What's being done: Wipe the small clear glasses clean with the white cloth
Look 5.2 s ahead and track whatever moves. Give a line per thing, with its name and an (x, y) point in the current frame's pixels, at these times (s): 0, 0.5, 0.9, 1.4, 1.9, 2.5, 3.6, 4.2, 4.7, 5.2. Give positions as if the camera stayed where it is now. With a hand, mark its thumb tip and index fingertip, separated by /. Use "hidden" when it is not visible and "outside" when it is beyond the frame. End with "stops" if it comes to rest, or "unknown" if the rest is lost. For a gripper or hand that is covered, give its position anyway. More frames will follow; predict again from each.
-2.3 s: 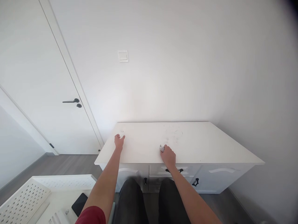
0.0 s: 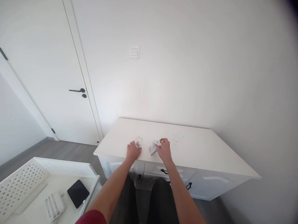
small clear stemmed glass: (139, 142) (134, 146) (147, 168) (144, 174) (138, 171) (146, 176) (150, 188) (150, 204) (153, 214) (153, 207)
white cloth: (155, 147) (159, 169) (161, 177) (160, 180) (157, 182) (163, 189) (160, 179) (157, 198) (158, 200) (160, 202)
left hand: (140, 147)/(139, 145) (139, 145)/(139, 145) (158, 180)/(157, 173) (155, 182)/(155, 177) (152, 176)/(150, 176) (152, 181)/(149, 182) (148, 201)/(146, 191) (153, 210)/(150, 199) outside/(146, 214) (149, 214)/(154, 195)
right hand: (157, 143)/(158, 143) (163, 156)/(160, 157) (166, 165)/(163, 162) (169, 173)/(167, 167) (167, 176)/(164, 163) (170, 179)/(162, 177) (158, 187)/(159, 177) (162, 208)/(156, 186) unknown

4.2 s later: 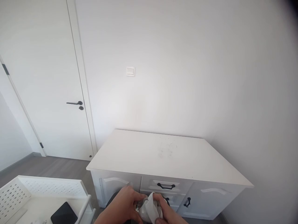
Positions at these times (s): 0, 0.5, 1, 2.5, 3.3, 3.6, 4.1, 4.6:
small clear stemmed glass: (143, 210) (145, 214) (146, 207) (150, 216) (153, 195) (148, 201) (148, 195) (147, 206)
white cloth: (152, 209) (153, 211) (155, 213) (154, 212) (158, 192) (158, 203) (173, 184) (164, 202)
left hand: (148, 222)/(145, 211) outside outside/(148, 206) outside (139, 192)/(139, 192) (138, 183)/(135, 195) (132, 181)/(131, 190) (131, 183)/(129, 185)

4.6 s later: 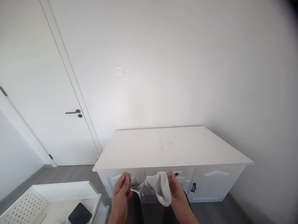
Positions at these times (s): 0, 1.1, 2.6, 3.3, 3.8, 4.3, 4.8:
small clear stemmed glass: (146, 192) (148, 203) (149, 215) hidden hidden (144, 187) (147, 190)
white cloth: (160, 187) (160, 207) (154, 213) (151, 198) (157, 199) (164, 191) (161, 182)
left hand: (129, 175)/(130, 177) (138, 183)/(139, 192) (144, 219)/outside (151, 199)/(147, 214) (151, 199)/(146, 220) (142, 196)/(141, 215) (144, 200)/(143, 216)
right hand: (162, 189)/(162, 180) (151, 206)/(146, 199) (148, 217)/(147, 215) (152, 199)/(151, 176) (163, 196)/(151, 191) (171, 183)/(167, 185) (171, 178)/(167, 177)

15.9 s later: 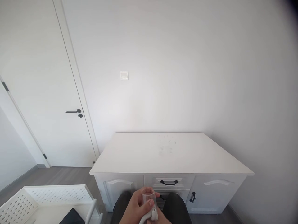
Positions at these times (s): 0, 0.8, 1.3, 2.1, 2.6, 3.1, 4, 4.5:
small clear stemmed glass: (149, 199) (151, 208) (146, 202) (141, 190) (142, 191) (133, 193) (139, 199) (143, 200)
white cloth: (150, 216) hidden hidden (147, 215) (148, 207) (157, 187) (157, 203) (162, 211)
left hand: (152, 200)/(154, 193) (156, 216)/(157, 198) (156, 208)/(155, 199) (150, 192)/(149, 188) (151, 190)/(149, 186) (140, 187)/(136, 182) (142, 202)/(140, 187) (138, 181)/(142, 189)
right hand: outside/(138, 207) (146, 208)/(143, 199) unknown

